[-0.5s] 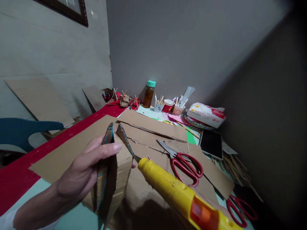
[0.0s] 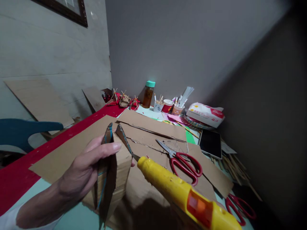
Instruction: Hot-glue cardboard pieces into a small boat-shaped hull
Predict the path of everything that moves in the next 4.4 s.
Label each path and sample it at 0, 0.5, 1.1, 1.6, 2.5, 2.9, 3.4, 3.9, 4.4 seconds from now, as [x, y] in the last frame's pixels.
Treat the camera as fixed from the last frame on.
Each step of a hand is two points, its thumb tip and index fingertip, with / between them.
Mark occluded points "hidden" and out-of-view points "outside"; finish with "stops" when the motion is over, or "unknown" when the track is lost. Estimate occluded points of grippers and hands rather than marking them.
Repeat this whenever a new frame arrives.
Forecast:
yellow hot glue gun: hidden [189, 161] [164, 167] [152, 156] stops
folded cardboard boat hull: [113, 172] [113, 168] [120, 182] [125, 178] [134, 185] [133, 186] [133, 188] stops
left hand: [124, 145]/[122, 144] [121, 135]/[116, 136] [130, 149]/[130, 150] unknown

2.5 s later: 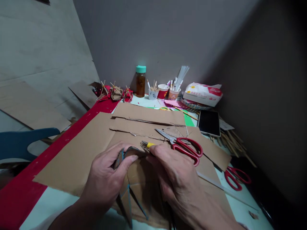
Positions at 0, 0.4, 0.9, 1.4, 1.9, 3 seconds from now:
left hand: [136, 151]/[140, 154] [139, 154]/[141, 157] [138, 155]/[141, 157] [140, 157]/[143, 160] [140, 156]/[144, 157] [138, 160]/[151, 155]
right hand: [157, 158]/[151, 169] [151, 158]/[150, 166] [150, 158]/[149, 166] [153, 162]/[152, 170] [151, 163]/[153, 172] [152, 168]/[144, 174]

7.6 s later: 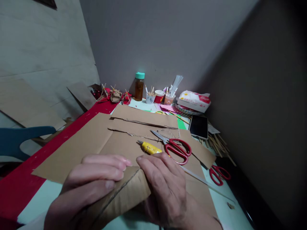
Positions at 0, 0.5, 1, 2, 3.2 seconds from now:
folded cardboard boat hull: [125, 195] [132, 203] [129, 198] [137, 170] [133, 182]
left hand: [110, 196]/[114, 191] [115, 207]/[126, 191] unknown
right hand: [142, 188]/[136, 162] [144, 190]/[135, 170] [143, 184]/[132, 175] [157, 146]/[146, 142] [146, 154]/[143, 158]

